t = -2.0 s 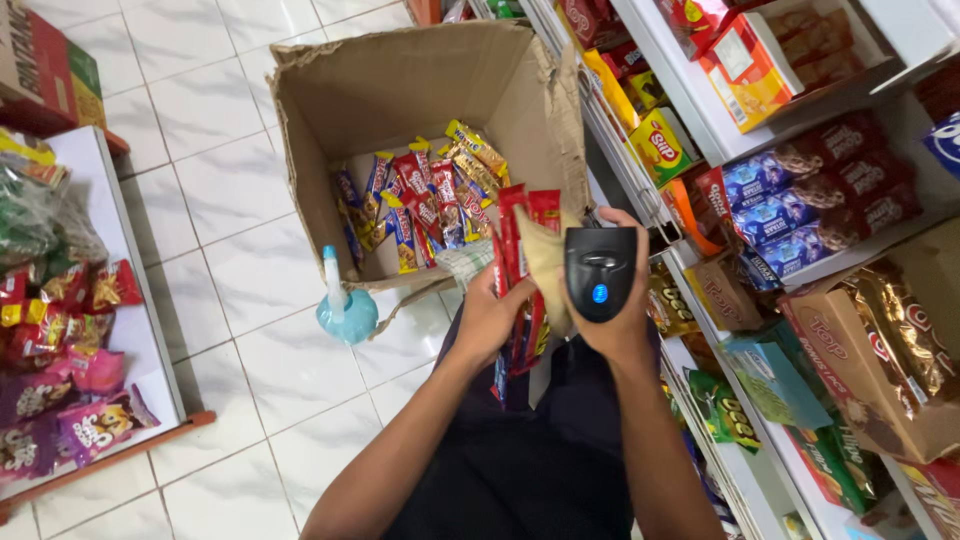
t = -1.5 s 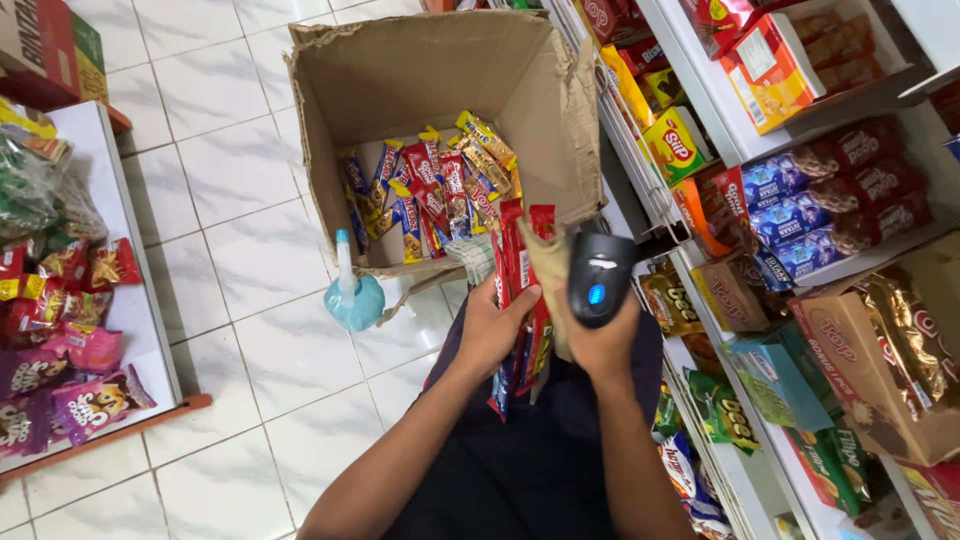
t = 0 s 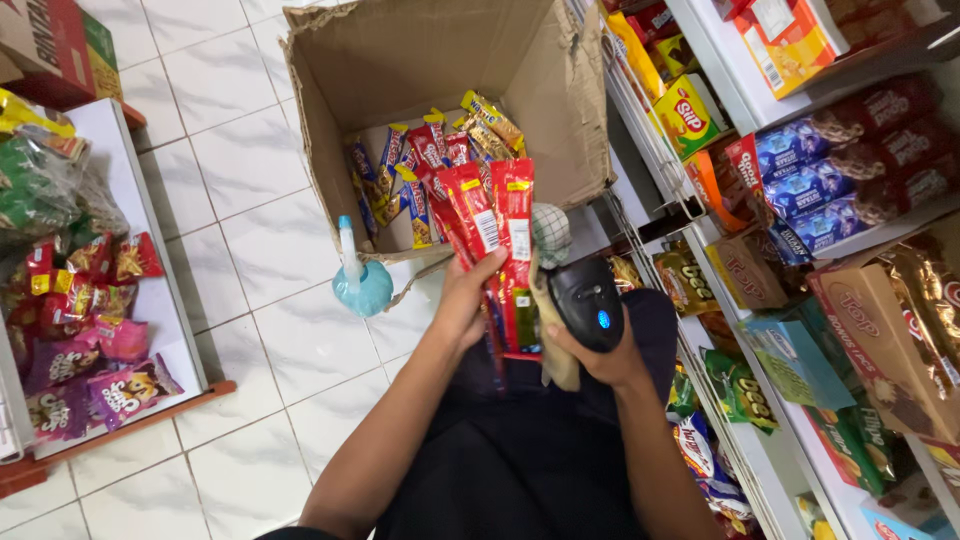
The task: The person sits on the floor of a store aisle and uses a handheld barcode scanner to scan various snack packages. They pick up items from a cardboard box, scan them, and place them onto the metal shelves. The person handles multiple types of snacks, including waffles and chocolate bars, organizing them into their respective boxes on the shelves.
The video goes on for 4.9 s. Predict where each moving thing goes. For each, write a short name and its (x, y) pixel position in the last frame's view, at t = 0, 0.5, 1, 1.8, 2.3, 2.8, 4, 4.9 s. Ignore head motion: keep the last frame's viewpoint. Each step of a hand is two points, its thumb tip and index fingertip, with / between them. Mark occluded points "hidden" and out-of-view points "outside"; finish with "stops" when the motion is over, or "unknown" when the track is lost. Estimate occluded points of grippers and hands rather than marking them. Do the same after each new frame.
black barcode scanner: (588, 303) (611, 284) (634, 286) (555, 315) (590, 299) (635, 291) (647, 284) (579, 286)
bunch of red and blue Good Time cookie packs: (499, 255) (523, 262) (517, 269) (508, 269) (519, 294) (516, 265) (511, 252) (516, 264)
pale yellow cloth: (554, 333) (571, 319) (576, 287) (523, 277) (561, 331) (576, 295) (583, 280) (538, 282)
left hand: (504, 253)/(508, 235) (534, 255)/(532, 236) (527, 261)/(525, 246) (490, 245)/(528, 245) (520, 275)/(541, 263) (514, 260)/(514, 243) (515, 248)/(505, 225) (512, 247)/(533, 234)
right hand: (553, 333)/(562, 300) (565, 313)/(582, 270) (581, 296)/(606, 275) (543, 344)/(543, 299) (554, 327)/(563, 291) (585, 306)/(609, 280) (591, 285)/(625, 268) (537, 295)/(561, 285)

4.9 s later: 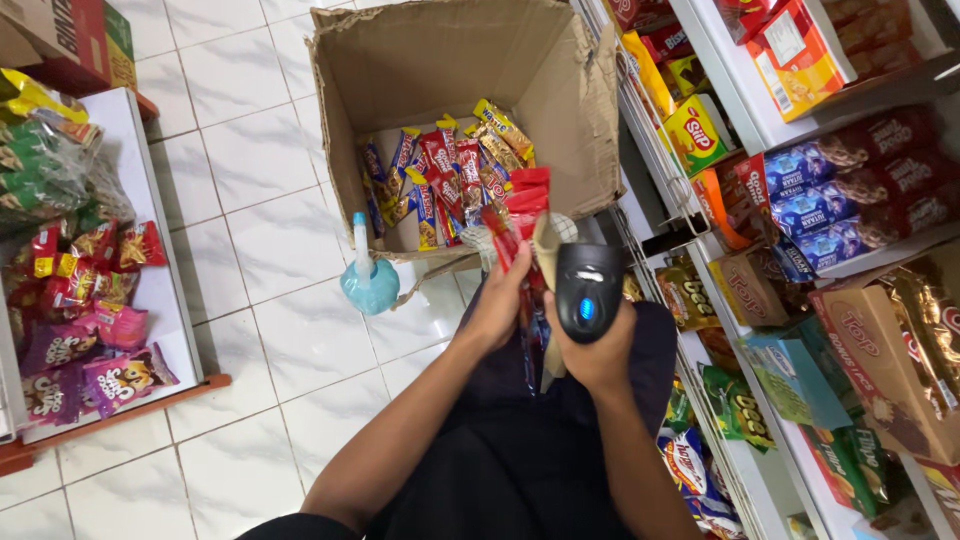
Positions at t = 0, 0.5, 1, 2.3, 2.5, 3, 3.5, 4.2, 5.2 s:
black barcode scanner: (588, 291) (556, 309) (631, 294) (676, 266) (661, 262) (649, 219) (603, 260) (553, 296) (602, 283)
bunch of red and blue Good Time cookie packs: (525, 267) (485, 222) (516, 269) (552, 264) (563, 263) (534, 205) (531, 235) (494, 242) (539, 279)
pale yellow cloth: (549, 285) (530, 323) (570, 316) (607, 276) (616, 273) (613, 187) (604, 171) stops
left hand: (522, 250)/(542, 238) (433, 222)/(511, 222) (516, 223)/(517, 221) (571, 264)/(578, 256) (579, 259)/(590, 253) (537, 160)/(548, 162) (518, 203)/(538, 209) (498, 233)/(511, 225) (544, 281)/(551, 259)
right hand: (546, 298)/(570, 289) (531, 344)/(542, 322) (581, 316)/(605, 281) (637, 281)/(636, 250) (614, 283)/(629, 234) (617, 227)/(651, 208) (564, 278)/(577, 251) (513, 313)/(537, 282) (561, 307)/(573, 282)

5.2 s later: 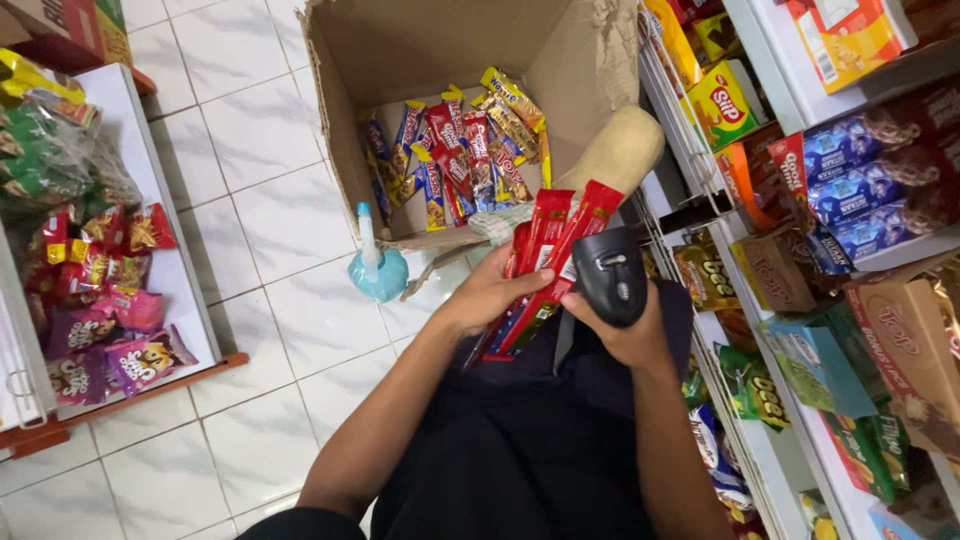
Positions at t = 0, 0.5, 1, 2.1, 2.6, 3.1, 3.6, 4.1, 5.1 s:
black barcode scanner: (610, 274) (612, 258) (607, 298) (621, 272) (624, 279) (610, 272) (597, 292) (603, 319) (644, 312)
bunch of red and blue Good Time cookie packs: (543, 270) (530, 274) (540, 278) (555, 267) (555, 256) (555, 262) (538, 273) (543, 273) (570, 269)
left hand: (549, 272)/(556, 248) (532, 261)/(549, 251) (542, 272)/(555, 267) (507, 232)/(547, 238) (517, 227)/(554, 238) (547, 237)/(567, 227) (540, 278)/(539, 229) (544, 292)/(550, 243) (588, 249)/(592, 217)
right hand: (567, 300)/(580, 273) (572, 289)/(585, 260) (585, 342)/(591, 289) (571, 284)/(587, 269) (577, 288)/(592, 273) (558, 287)/(574, 267) (572, 326)/(581, 294) (582, 355)/(591, 321) (596, 319)/(609, 296)

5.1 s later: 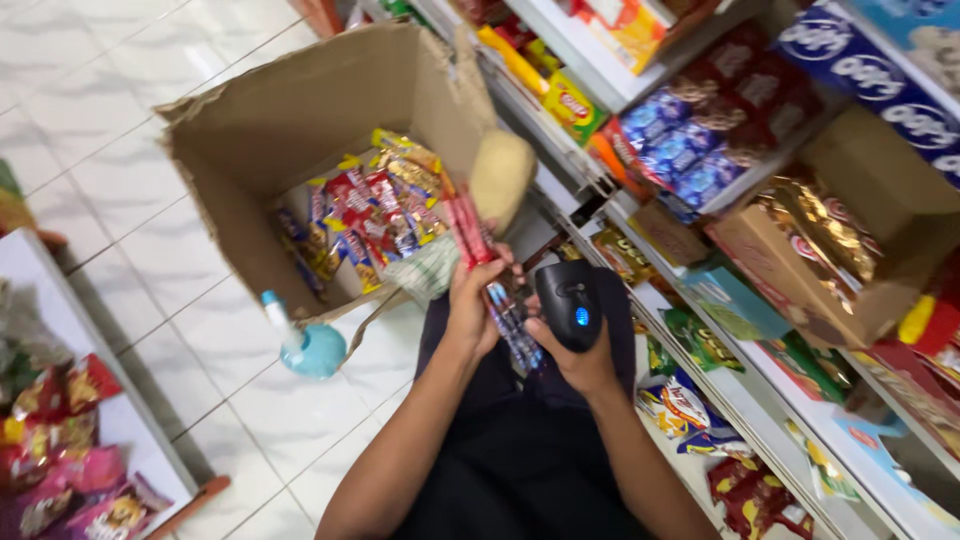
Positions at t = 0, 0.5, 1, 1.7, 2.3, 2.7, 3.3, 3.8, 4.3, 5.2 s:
black barcode scanner: (570, 303) (614, 314) (643, 326) (700, 297) (697, 293) (706, 291) (687, 300) (650, 285) (654, 286) (644, 272)
bunch of red and blue Good Time cookie packs: (490, 285) (553, 267) (584, 252) (624, 239) (616, 222) (610, 220) (611, 216) (610, 201) (612, 182) (659, 173)
left hand: (499, 262)/(497, 231) (541, 242)/(576, 255) (599, 254)/(584, 202) (619, 246)/(608, 179) (595, 242)/(613, 205) (603, 234)/(608, 198) (582, 255)/(610, 176) (599, 237)/(607, 167) (582, 214)/(583, 145) (606, 188)/(605, 162)
right hand: (529, 323)/(536, 298) (565, 342)/(588, 307) (588, 331)/(613, 313) (639, 291)/(683, 272) (637, 284)/(682, 257) (649, 280)/(692, 259) (636, 289)/(674, 263) (600, 285)/(614, 271) (606, 284)/(627, 263) (601, 273)/(630, 254)

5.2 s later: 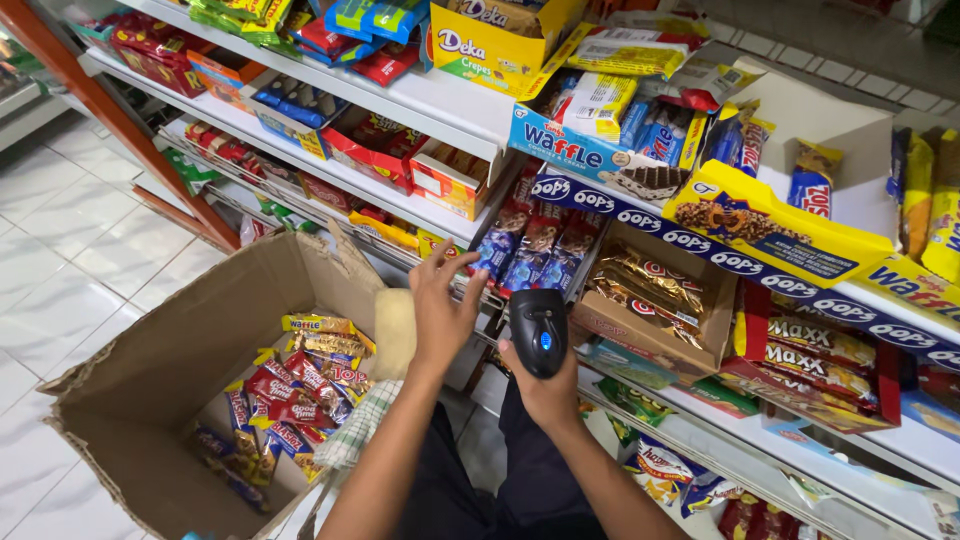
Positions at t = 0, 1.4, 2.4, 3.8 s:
black barcode scanner: (538, 332) (316, 327) (338, 308) (331, 296)
bunch of three red Good Time cookie packs: (290, 397) (308, 363) (298, 355) (208, 299)
left hand: (481, 275)/(473, 255) (344, 395)/(329, 401) (322, 359)/(309, 369) (280, 307)/(280, 302)
right hand: (504, 345)/(523, 320) (315, 353)/(325, 342) (334, 333)/(344, 332) (319, 327)/(326, 300)

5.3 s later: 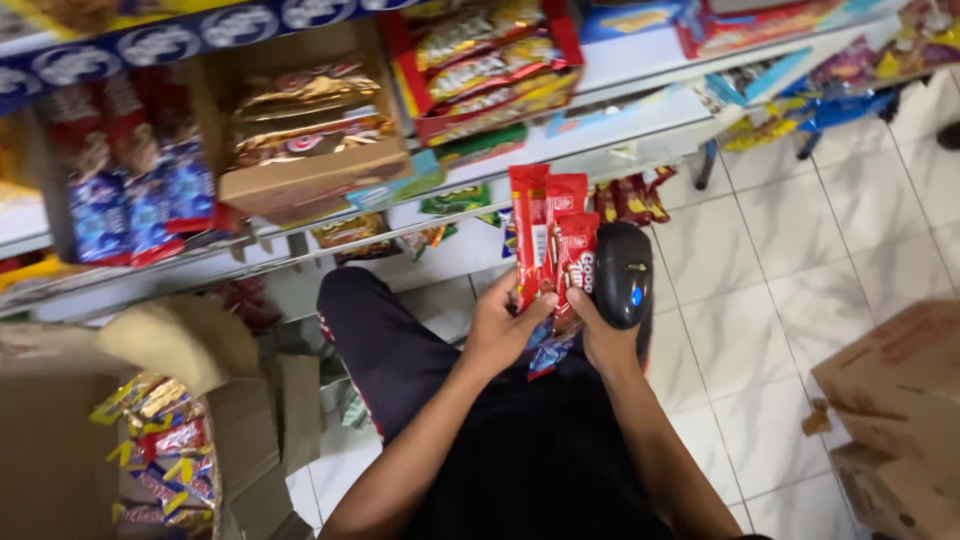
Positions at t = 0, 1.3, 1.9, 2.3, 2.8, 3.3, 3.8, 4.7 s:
black barcode scanner: (622, 274) (620, 284) (614, 303) (617, 301) (644, 258) (602, 251) (584, 277) (552, 303)
bunch of three red Good Time cookie packs: (550, 262) (563, 244) (540, 251) (541, 255) (552, 269) (522, 257) (508, 268) (495, 282)
left hand: (554, 299)/(552, 270) (566, 267)/(582, 263) (537, 267)/(544, 259) (538, 269)/(545, 259) (546, 296)/(555, 281) (527, 294)/(527, 268) (515, 307)/(509, 268) (513, 321)/(491, 267)
right hand: (570, 294)/(594, 259) (573, 282)/(584, 258) (587, 336)/(607, 323) (590, 334)/(608, 315) (596, 264)/(616, 254) (555, 262)/(569, 248) (584, 317)/(572, 270) (573, 341)/(552, 308)

